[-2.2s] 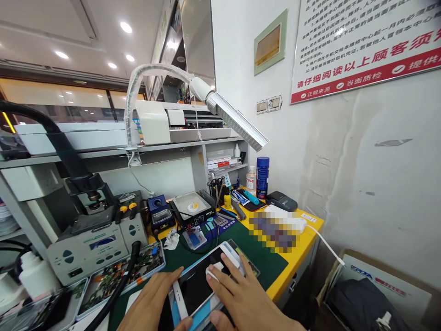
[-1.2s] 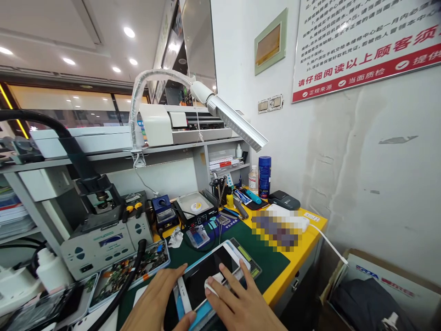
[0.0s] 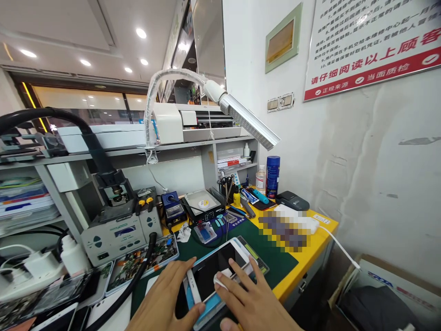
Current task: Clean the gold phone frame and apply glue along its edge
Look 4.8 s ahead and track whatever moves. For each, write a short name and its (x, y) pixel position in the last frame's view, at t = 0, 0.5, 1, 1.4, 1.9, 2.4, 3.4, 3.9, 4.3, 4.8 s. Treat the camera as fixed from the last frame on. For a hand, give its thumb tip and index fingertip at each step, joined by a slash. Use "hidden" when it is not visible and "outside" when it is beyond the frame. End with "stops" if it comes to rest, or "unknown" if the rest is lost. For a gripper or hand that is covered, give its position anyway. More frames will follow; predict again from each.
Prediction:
small white cleaning wipe: (218, 279) (225, 262) (202, 256) (198, 273) (210, 287) (188, 278) (192, 288) (201, 298) (198, 286) (199, 260)
left hand: (192, 299)/(193, 259) (192, 296)/(194, 259) (191, 298)/(194, 257) (186, 299)/(192, 260) (189, 298)/(193, 259) (176, 295)/(187, 257) (179, 276)/(186, 256) (180, 282)/(187, 259) (177, 288)/(188, 262) (185, 284)/(188, 260)
right hand: (219, 324)/(211, 287) (226, 294)/(216, 268) (199, 280)/(195, 258) (191, 316)/(189, 281) (210, 326)/(201, 298) (186, 320)/(181, 287) (183, 327)/(182, 301) outside/(192, 307) (196, 327)/(190, 292) (193, 291)/(192, 261)

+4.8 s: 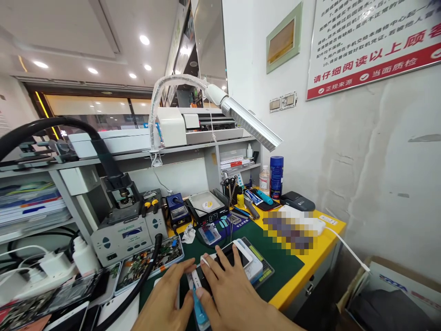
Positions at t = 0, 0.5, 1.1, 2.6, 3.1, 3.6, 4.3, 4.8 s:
small white cleaning wipe: (204, 261) (219, 280) (216, 269) (228, 256) (233, 250) (246, 266) (231, 244) (241, 245)
left hand: (190, 285)/(193, 261) (191, 285)/(193, 261) (200, 293)/(198, 263) (199, 290)/(198, 262) stops
right hand: (198, 292)/(197, 262) (217, 323)/(211, 286) (213, 306)/(208, 276) (225, 285)/(219, 260) (227, 276)/(224, 250) (245, 300)/(234, 269) (228, 262)/(224, 244) (236, 268)/(232, 246)

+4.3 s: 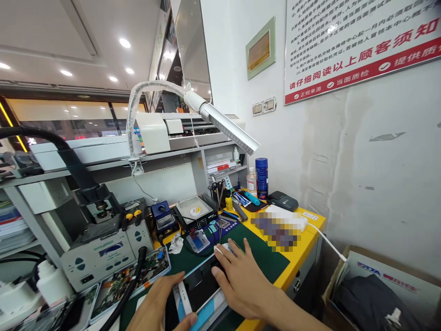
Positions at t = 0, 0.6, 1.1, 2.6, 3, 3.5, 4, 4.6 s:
small white cleaning wipe: (218, 250) (227, 250) (240, 266) (212, 268) (221, 282) (214, 271) (217, 280) (219, 279)
right hand: (214, 270)/(211, 250) (222, 275)/(220, 252) (238, 301)/(228, 269) (205, 295)/(204, 270) (214, 315)/(212, 289) (210, 295)/(206, 279) (213, 305)/(210, 288) (215, 310)/(212, 285)

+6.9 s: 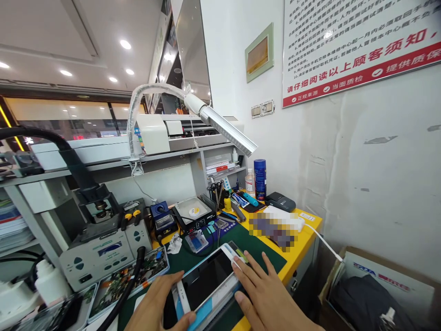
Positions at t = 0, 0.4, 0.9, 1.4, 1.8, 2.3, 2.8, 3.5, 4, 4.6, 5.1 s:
small white cleaning wipe: (236, 262) (225, 249) (216, 243) (214, 249) (191, 267) (175, 281) (179, 287) (216, 257) (226, 249) (221, 260) (186, 286)
left hand: (185, 304)/(183, 275) (182, 302)/(181, 272) (183, 303)/(181, 271) (183, 308)/(183, 272) (178, 306)/(179, 267) (174, 308)/(176, 264) (174, 312)/(179, 270) (183, 306)/(179, 267) (183, 301)/(179, 265) (183, 306)/(179, 268) (167, 311)/(177, 269)
right hand: (235, 297)/(226, 267) (222, 275)/(219, 252) (213, 263)/(212, 244) (209, 276)/(208, 251) (183, 306)/(184, 272) (167, 321)/(168, 288) outside/(169, 292) (211, 282)/(208, 258) (226, 273)/(221, 250) (219, 293)/(213, 261) outside/(177, 293)

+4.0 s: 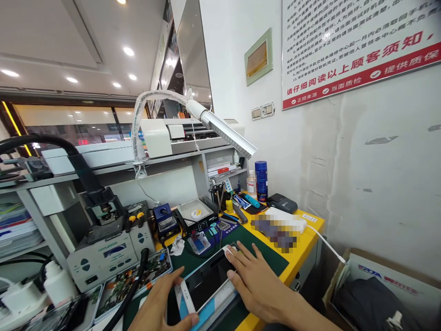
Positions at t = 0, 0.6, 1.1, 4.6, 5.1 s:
small white cleaning wipe: (228, 250) (223, 261) (188, 287) (235, 263) (232, 254)
left hand: (186, 302)/(181, 267) (186, 307)/(182, 269) (170, 311)/(180, 270) unknown
right hand: (227, 274)/(223, 251) (221, 293)/(215, 262) outside/(180, 294) (238, 291)/(227, 266) (233, 279)/(224, 256)

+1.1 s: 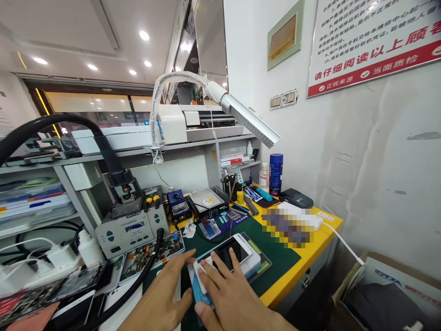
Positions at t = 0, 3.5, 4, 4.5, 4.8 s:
small white cleaning wipe: (202, 267) (247, 251) (245, 242) (236, 236) (238, 236)
right hand: (198, 308)/(194, 272) (250, 277)/(239, 253) (245, 266)/(236, 243) (238, 254)/(229, 236) (239, 252)/(232, 236)

